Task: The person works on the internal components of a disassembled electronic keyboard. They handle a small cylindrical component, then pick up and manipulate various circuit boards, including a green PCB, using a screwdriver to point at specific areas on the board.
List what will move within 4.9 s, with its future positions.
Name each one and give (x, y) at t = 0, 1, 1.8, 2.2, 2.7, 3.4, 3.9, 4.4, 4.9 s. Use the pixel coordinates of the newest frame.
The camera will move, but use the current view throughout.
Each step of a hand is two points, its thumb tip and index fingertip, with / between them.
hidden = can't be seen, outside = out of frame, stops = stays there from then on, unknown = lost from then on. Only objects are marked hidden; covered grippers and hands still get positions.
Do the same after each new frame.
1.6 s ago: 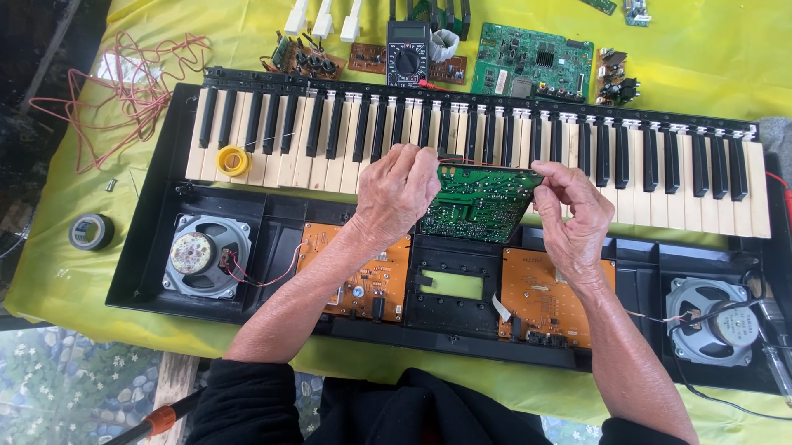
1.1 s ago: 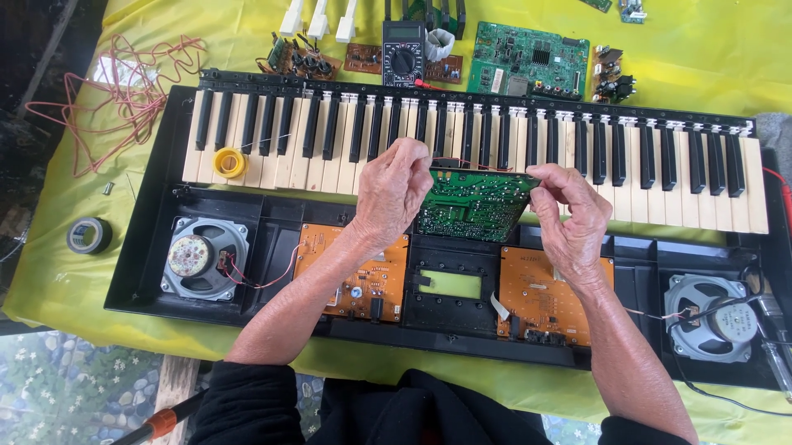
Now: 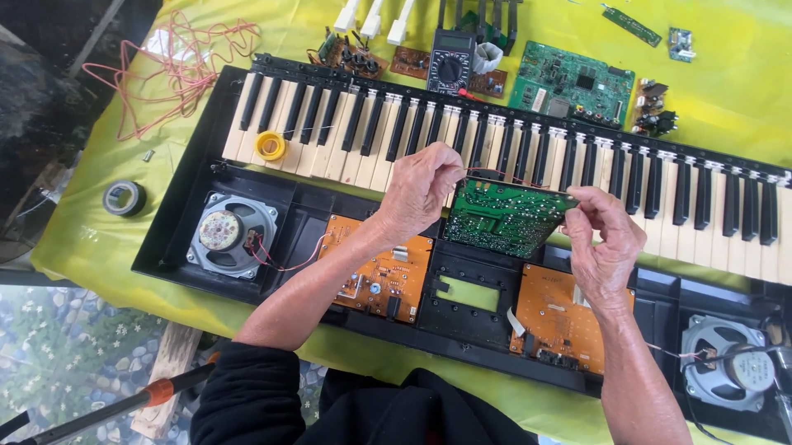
left hand: (440, 170)/(452, 178) (464, 171)/(459, 177) (461, 170)/(461, 176) (461, 160)/(461, 169) (466, 169)/(471, 173) (472, 158)/(470, 168) (475, 157)/(481, 161) (466, 157)/(473, 161) (451, 174)/(462, 157)

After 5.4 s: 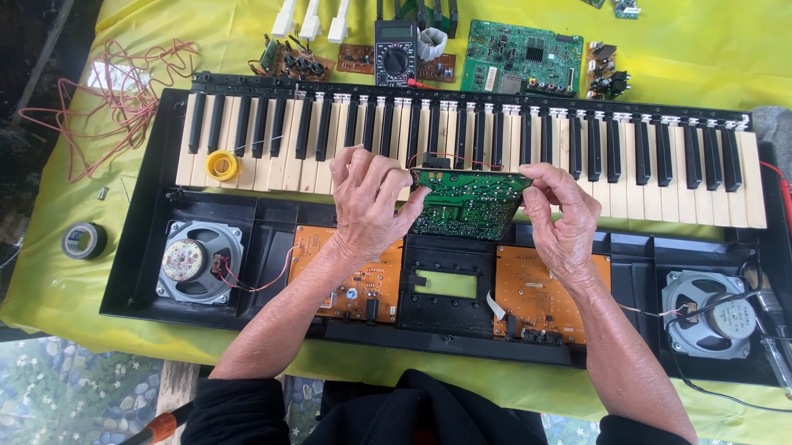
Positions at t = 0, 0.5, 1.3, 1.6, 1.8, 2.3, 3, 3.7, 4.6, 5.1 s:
green circuit board with thin red wire: (467, 204) (468, 203) (467, 204) (465, 203) (465, 204) (462, 200) (463, 211) (452, 228) stops
left hand: (423, 182)/(408, 186) (416, 183)/(411, 190) (419, 175)/(411, 167) (421, 172)/(416, 164) (425, 177)/(423, 151) (417, 193)/(415, 147) (418, 201)/(413, 207) (406, 213)/(407, 218) (413, 204)/(408, 212) (428, 200)/(420, 214)
right hand: (526, 184)/(524, 169) (528, 184)/(524, 170) (527, 185)/(524, 170) (526, 184)/(522, 170) (528, 184)/(524, 171) (528, 190)/(525, 160) (519, 199)/(520, 156) (506, 196)/(496, 175) (721, 293)/(728, 280) outside

